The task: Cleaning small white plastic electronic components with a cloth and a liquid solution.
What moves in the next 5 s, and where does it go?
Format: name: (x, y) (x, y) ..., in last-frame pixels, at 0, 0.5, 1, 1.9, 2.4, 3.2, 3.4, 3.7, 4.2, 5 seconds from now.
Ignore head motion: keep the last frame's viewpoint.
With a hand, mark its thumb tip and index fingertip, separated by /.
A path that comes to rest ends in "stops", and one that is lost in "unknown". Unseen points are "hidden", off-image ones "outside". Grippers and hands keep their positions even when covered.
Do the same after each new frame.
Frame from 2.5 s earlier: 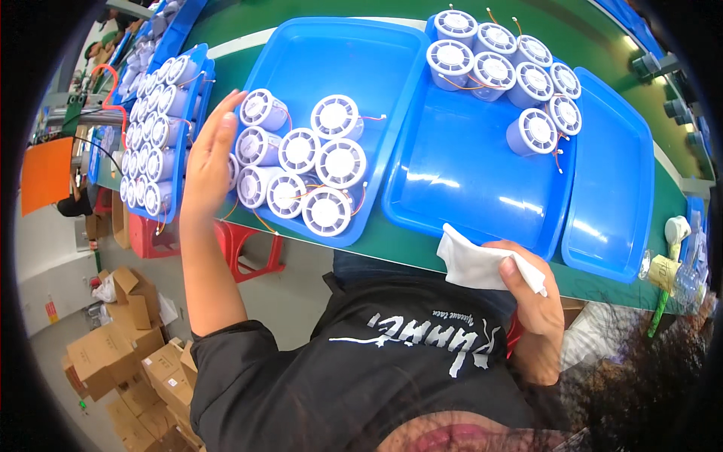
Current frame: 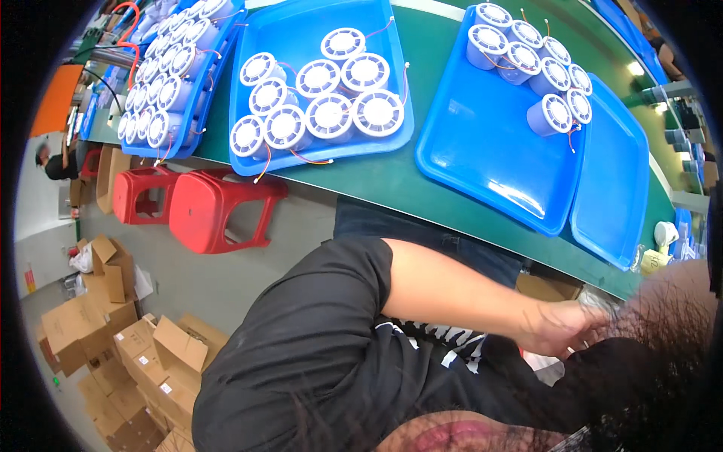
white cleaning cloth: hidden (124, 108) (158, 252) (192, 279) (208, 288) (187, 277) (187, 273) (197, 280) (210, 293) (223, 283)
left hand: (607, 315)/(608, 342) (589, 300)/(583, 329) (585, 309)/(575, 338) (583, 303)/(568, 330) (583, 294)/(563, 323) (586, 292)/(559, 317) (583, 291)/(546, 307) (580, 289)/(545, 303) (582, 277)/(551, 290) (577, 244)/(561, 266)

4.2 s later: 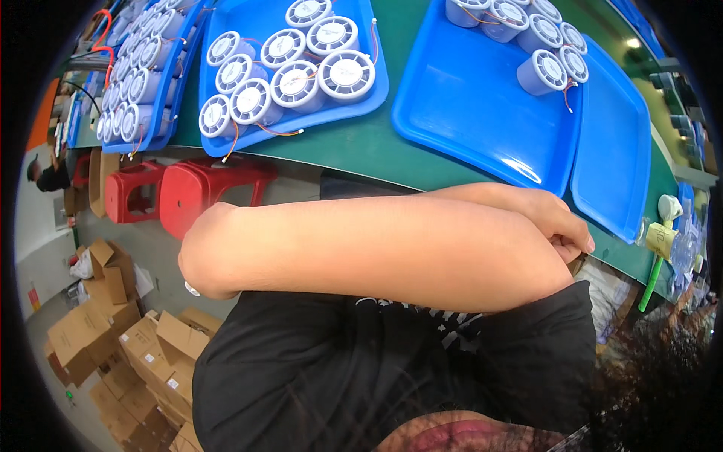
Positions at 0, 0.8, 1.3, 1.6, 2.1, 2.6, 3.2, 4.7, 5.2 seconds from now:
white cleaning cloth: (191, 289) (202, 277) (219, 264) (205, 254) (209, 262) (227, 269) (218, 264) (495, 198) (506, 181)
white cylindrical component with wires: (308, 14) (308, 14) (308, 14) (308, 14) (308, 14) (308, 14) (308, 14) (308, 14) outside
left hand: (588, 247)/(554, 262) (581, 211)/(564, 235) (624, 185)/(619, 205) (601, 228)/(597, 247) (581, 235)/(581, 253) (555, 303)/(558, 297) (598, 251)/(595, 270) outside (366, 22)/outside
right hand: (232, 276)/(221, 271) (243, 267)/(229, 256) (263, 251)/(247, 241) (258, 245)/(252, 234) (258, 252)/(258, 240) (270, 255)/(261, 240) (260, 255)/(254, 240) (536, 187)/(506, 176) (543, 161)/(509, 155)

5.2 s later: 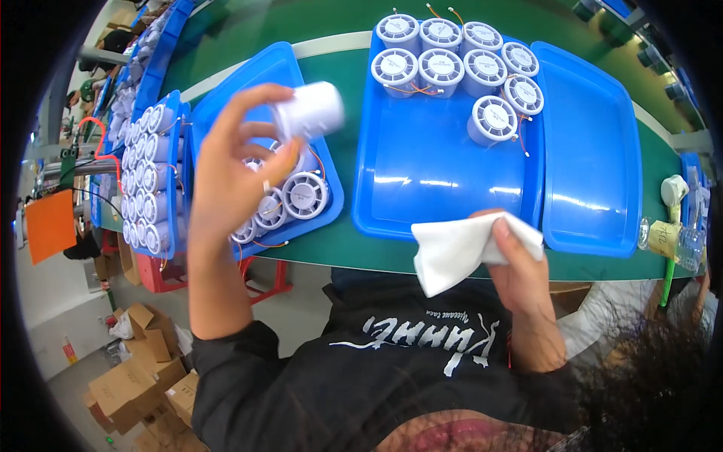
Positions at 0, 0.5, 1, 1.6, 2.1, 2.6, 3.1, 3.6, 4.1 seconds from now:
white cleaning cloth: (465, 247) (509, 231) (471, 215) (460, 289) (529, 272) (521, 263) (486, 244) (492, 244) (501, 250)
white cylindrical component with wires: (308, 112) (456, 218) (449, 218) (434, 326) (433, 257) (454, 219) (458, 225) stops
left hand: (301, 145)/(291, 100) (431, 261)/(436, 179) (446, 251)/(433, 176) (412, 323)/(445, 310) (410, 281)/(410, 211) (436, 255)/(425, 174) (423, 240)/(448, 193) (431, 258)/(439, 190) (440, 260)/(439, 186)
right hand: (500, 219)/(468, 218) (541, 201)/(505, 193) (463, 240)/(468, 192) (428, 344)/(424, 338) (557, 241)/(521, 240) (567, 258)/(484, 226) (507, 208)/(478, 222) (486, 231)/(477, 229) (479, 252)/(482, 239)

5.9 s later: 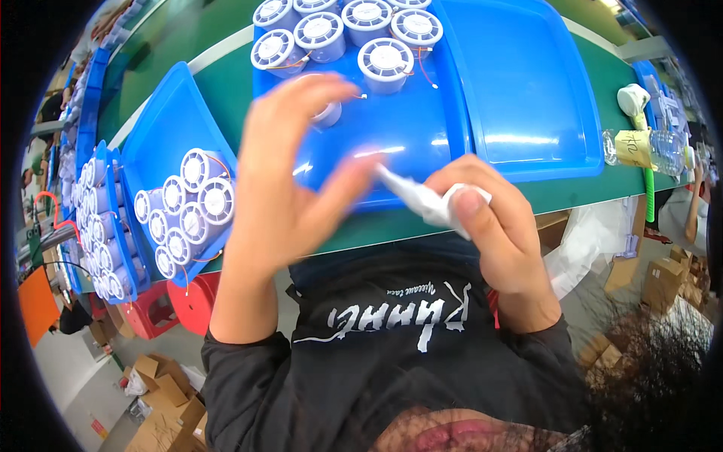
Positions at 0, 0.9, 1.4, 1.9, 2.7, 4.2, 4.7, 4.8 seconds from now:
white cleaning cloth: (435, 203) (338, 270) (350, 214) (366, 189) (367, 183) (456, 211) (455, 200) (428, 229)
white cylindrical component with wires: (147, 205) (147, 205) (149, 203) (182, 196) (357, 199) (367, 186) stops
left hand: (367, 160)/(346, 85) (279, 235)/(285, 201) (153, 198)/(134, 199) (176, 241)/(141, 177) (357, 237)/(339, 157) (367, 231)/(326, 149) (361, 227)/(314, 147) (362, 225)/(313, 149)
right hand: (458, 194)/(434, 192) (364, 237)/(342, 247) (381, 224)/(357, 193) (422, 168)/(371, 153) (368, 227)/(357, 168) (550, 178)/(418, 174) (478, 150)/(417, 160) (442, 182)/(415, 175)

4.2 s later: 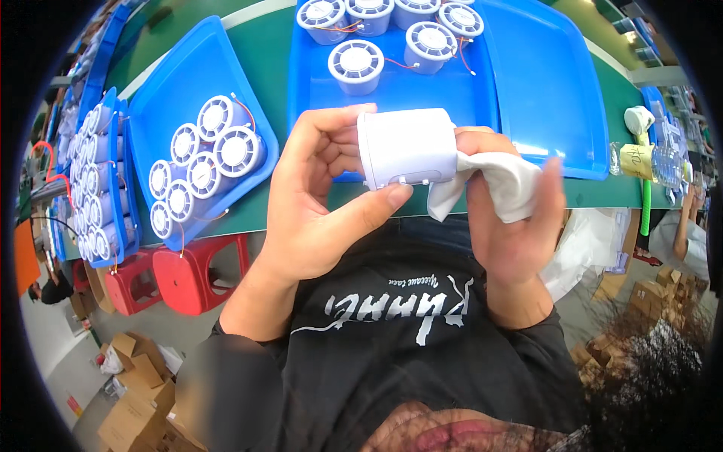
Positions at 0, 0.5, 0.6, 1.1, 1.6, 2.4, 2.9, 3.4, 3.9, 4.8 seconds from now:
white cleaning cloth: (491, 181) (486, 174) (463, 196) (431, 180) (436, 178) (434, 207) (464, 187) (521, 134) (470, 140) (484, 156)
white cylindrical component with wires: (407, 148) (400, 144) (400, 142) (396, 156) (407, 151) (419, 158) (418, 172) (414, 172) (402, 165) (440, 158)
left hand: (403, 192)/(369, 108) (393, 191)/(359, 103) (393, 189)/(359, 104) (362, 192)/(370, 125) (383, 205)/(371, 114) (391, 204)/(381, 117) (378, 209)/(391, 138) (362, 210)/(350, 110) (352, 208)/(340, 110) (379, 200)/(394, 99)
right hand: (574, 161)/(459, 141) (510, 131)/(455, 132) (481, 152)/(453, 145) (445, 136)/(421, 164) (459, 146)/(435, 165) (436, 196)/(447, 180) (482, 136)/(446, 136) (620, 176)/(531, 98) (502, 140)/(460, 123) (490, 160)/(470, 140)

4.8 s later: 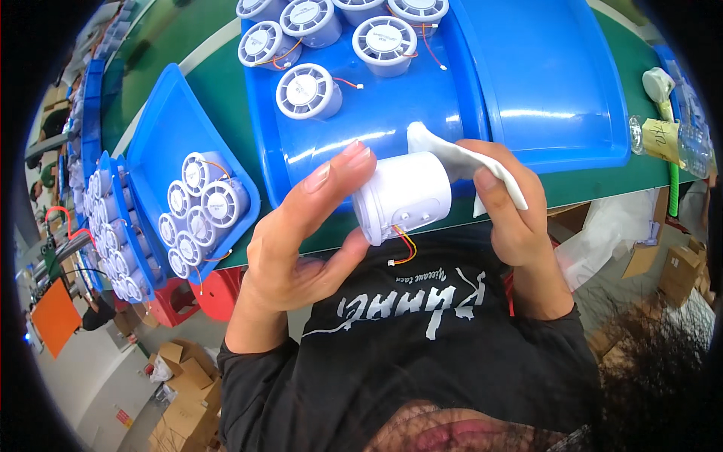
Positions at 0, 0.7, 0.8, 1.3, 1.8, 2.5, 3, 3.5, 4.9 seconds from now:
white cleaning cloth: (472, 164) (478, 176) (479, 175) (474, 180) (485, 145) (404, 161) (427, 184) (370, 202) (415, 228)
white cylindrical component with wires: (308, 93) (311, 90) (311, 78) (339, 44) stops
white cylindrical component with wires: (402, 197) (268, 66) stops
left hand: (361, 229)/(326, 155) (322, 116)/(318, 70) (322, 98)/(307, 55) (349, 89)/(328, 77) (431, 226)/(437, 164) (399, 226)/(330, 90) (351, 197)/(349, 176) (322, 195)/(336, 189) (331, 232)/(348, 266)
right hand: (479, 171)/(455, 145) (501, 173)/(479, 159) (500, 172)/(481, 156) (496, 175)/(475, 162) (550, 148)/(497, 105) (506, 169)/(457, 109) (500, 180)/(449, 128) (410, 226)/(406, 172) (481, 248)/(477, 249)

